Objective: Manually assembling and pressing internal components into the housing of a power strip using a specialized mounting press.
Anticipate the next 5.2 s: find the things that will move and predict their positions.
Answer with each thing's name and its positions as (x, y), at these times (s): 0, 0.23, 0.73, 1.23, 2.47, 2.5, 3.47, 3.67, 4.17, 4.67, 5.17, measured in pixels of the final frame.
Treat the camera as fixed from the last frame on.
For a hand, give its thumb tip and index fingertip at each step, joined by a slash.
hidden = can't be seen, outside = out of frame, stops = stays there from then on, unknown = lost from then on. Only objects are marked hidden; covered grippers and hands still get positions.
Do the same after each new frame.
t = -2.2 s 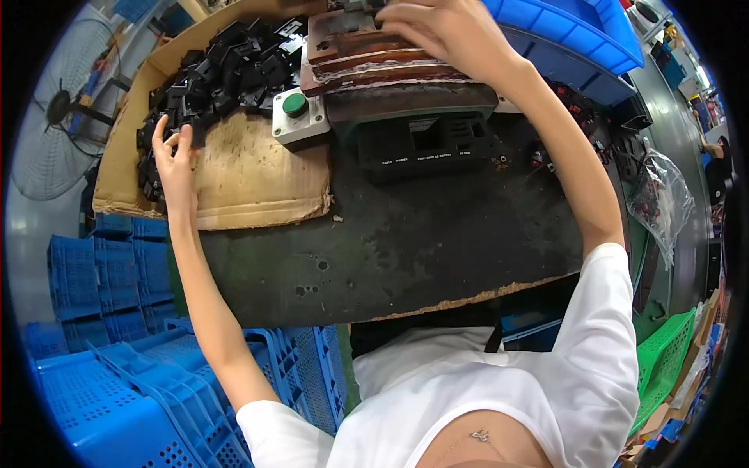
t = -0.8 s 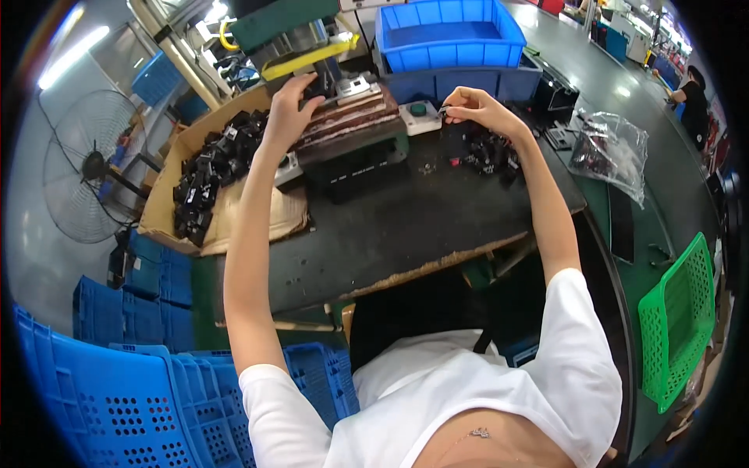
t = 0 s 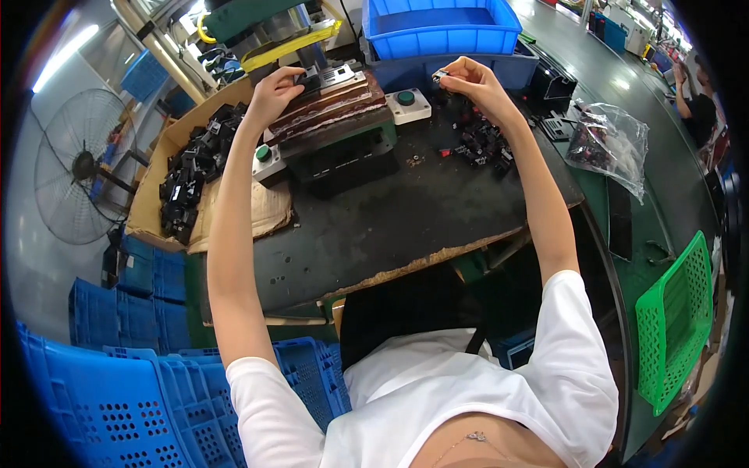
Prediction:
black power strip faceplate: (323, 80) (323, 80) (323, 80) (323, 80) (323, 80) (323, 80) (323, 80) (323, 80) (323, 80) (315, 81) (310, 137)
black socket module: (308, 82) (311, 81) (313, 78) (314, 79) (314, 79) (314, 79) (314, 79) (314, 79) (314, 79) (314, 104) (315, 134)
small red rocker switch: (440, 76) (442, 75) (439, 77) (434, 88) (342, 70) (343, 70) (343, 71) (343, 71) (343, 71) hidden hidden
left hand: (303, 85)/(304, 69) (306, 85)/(310, 70) (302, 86)/(306, 71) (313, 100)/(310, 77) (277, 145)/(272, 142) (277, 145)/(272, 143) (258, 136)/(259, 142) (261, 137)/(260, 140) (243, 130)/(225, 112) (253, 134)/(241, 117) (298, 148)/(303, 141)
right hand: (445, 81)/(445, 75) (447, 79)/(445, 73) (444, 82)/(442, 76) (442, 86)/(438, 84) (356, 63)/(353, 58) (357, 61)/(353, 57) (411, 81)/(408, 81) (410, 79)/(407, 80) (383, 66)/(382, 56) (317, 89)/(311, 68) (332, 140)/(305, 113)

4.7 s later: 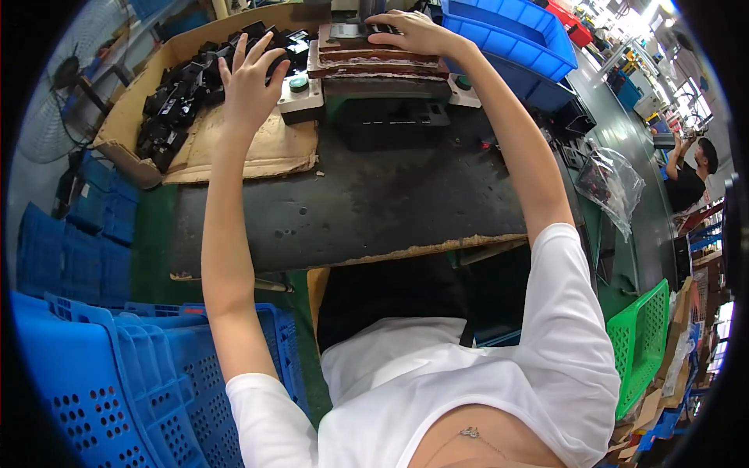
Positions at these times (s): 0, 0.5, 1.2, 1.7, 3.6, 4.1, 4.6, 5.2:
black power strip faceplate: (367, 32) (361, 83) (388, 75) (380, 102) hidden hidden hidden hidden
black socket module: (369, 52) (366, 82) (386, 64) (381, 91) hidden hidden hidden hidden
small red rocker switch: hidden hidden (445, 65) (437, 95) hidden hidden hidden hidden
black power strip faceplate: (396, 115) (396, 115) (396, 115) hidden (381, 115) (379, 119) (385, 113) (378, 38)
black socket module: hidden hidden hidden hidden hidden hidden (269, 65) (254, 73)
left hand: (287, 61)/(278, 38) (347, 89)/(351, 84) (343, 78)/(343, 69) (350, 77)/(354, 90) unknown
right hand: (374, 39)/(370, 17) (393, 94)/(387, 54) (443, 81)/(452, 65) (439, 85)/(425, 74) (399, 118)/(399, 112) (397, 129)/(395, 117) (409, 106)/(403, 100) (411, 42)/(395, 27)

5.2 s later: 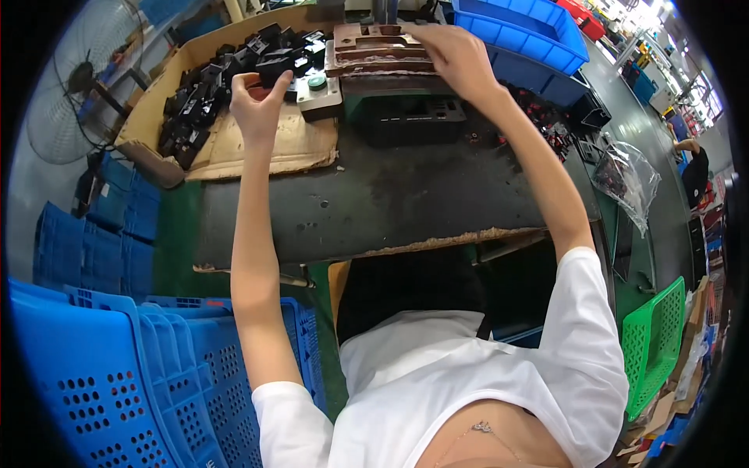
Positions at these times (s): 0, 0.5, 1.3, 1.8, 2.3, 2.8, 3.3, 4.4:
black socket module: (274, 74) (300, 82) (320, 54) (379, 19) (386, 25) (383, 27) (391, 28) (391, 28)
small red rocker switch: hidden hidden hidden hidden hidden hidden (486, 93) (431, 28)
left hand: (290, 71)/(260, 76) (316, 86)/(285, 83) (319, 72)/(302, 45) (378, 25)/(376, 3) (384, 30)/(385, 16) (379, 31)/(384, 21) (320, 64)/(322, 48) (322, 78)/(317, 80)
right hand: (424, 41)/(408, 26) (395, 35)/(401, 31) (497, 116)/(493, 111) (493, 137)/(491, 127) (491, 134)/(491, 117) (491, 130)/(496, 117) (485, 103)/(482, 82) (431, 28)/(432, 23)

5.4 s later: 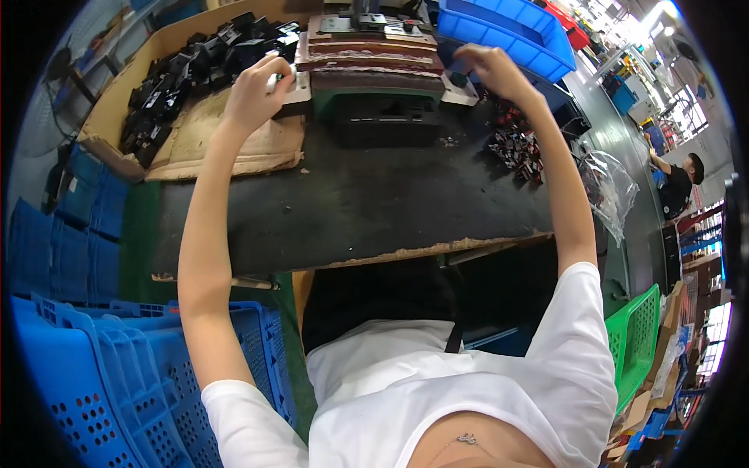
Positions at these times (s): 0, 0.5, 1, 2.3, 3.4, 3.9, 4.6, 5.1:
black power strip faceplate: (370, 26) (370, 26) (370, 26) (363, 25) (360, 82) (361, 87) (359, 85) (359, 76)
black socket module: (371, 21) (371, 21) (371, 21) (367, 20) (366, 76) (368, 78) (367, 72) (369, 63)
small red rocker switch: (411, 26) (411, 26) (411, 26) hidden (415, 73) (420, 78) stops
left hand: (288, 75)/(283, 74) (295, 69)/(282, 74) (291, 69)/(278, 78) (296, 77)/(277, 88) (333, 92)/(333, 88) (327, 89)/(328, 80) (324, 89)/(322, 79) (319, 81)/(317, 74)
right hand: (467, 60)/(456, 53) (456, 84)/(462, 75) (454, 85)/(457, 78) (367, 35)/(374, 10) (411, 85)/(417, 71) (414, 81)/(428, 75) (413, 88)/(428, 79) (412, 90)/(429, 81)

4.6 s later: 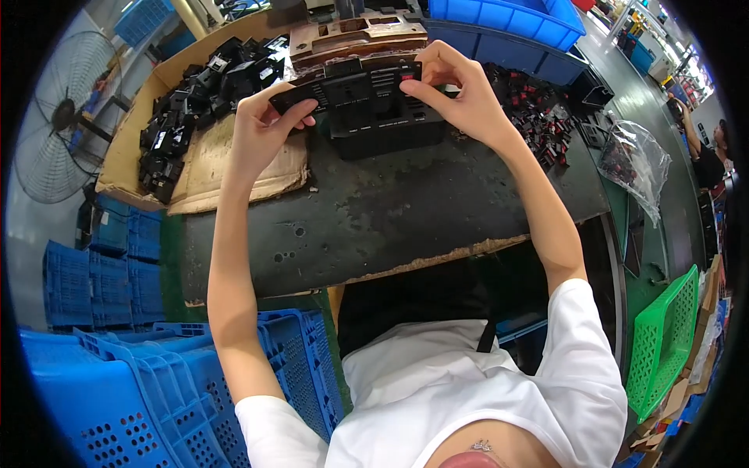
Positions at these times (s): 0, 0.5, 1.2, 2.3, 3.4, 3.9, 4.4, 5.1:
black power strip faceplate: (350, 94) (347, 85) (348, 85) (387, 224) (387, 228) (394, 248) (391, 247) (351, 268)
black socket module: (346, 83) (343, 75) (346, 76) (383, 210) (388, 211) (393, 237) (389, 239) (354, 261)
small red rocker switch: (407, 77) (409, 75) (417, 76) (447, 199) (455, 217) (453, 219) (447, 219) (413, 226)
left hand: (314, 105)/(312, 95) (306, 99)/(303, 91) (305, 99)/(292, 89) (351, 239)/(328, 235) (345, 237)/(322, 225) (243, 284)/(313, 206) (409, 280)/(370, 211) (364, 274)/(342, 233)
right hand: (406, 87)/(421, 73) (404, 90)/(421, 76) (412, 82)/(403, 57) (448, 215)/(459, 202) (456, 222)/(460, 203) (463, 207)/(437, 171) (459, 208)/(436, 172) (699, 286)/(689, 199)

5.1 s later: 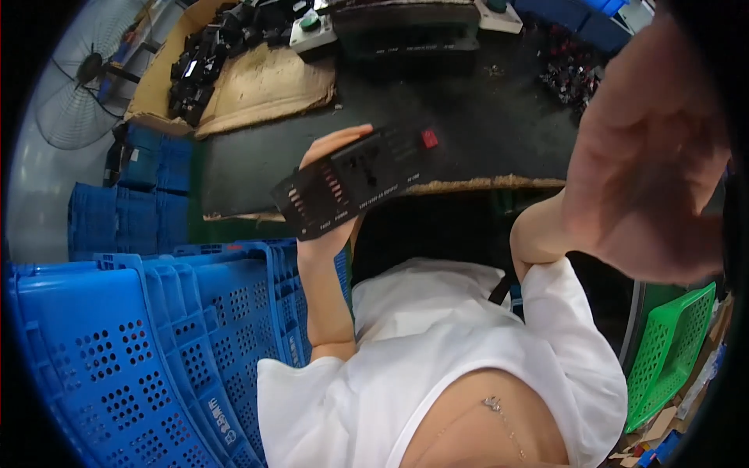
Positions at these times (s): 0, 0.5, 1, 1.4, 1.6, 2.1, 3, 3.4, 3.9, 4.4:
black power strip faceplate: (415, 37) (415, 37) (415, 37) (406, 39) (406, 39) outside outside stops
black socket module: hidden hidden hidden (260, 36) (278, 35) (271, 42) (273, 28) outside outside outside

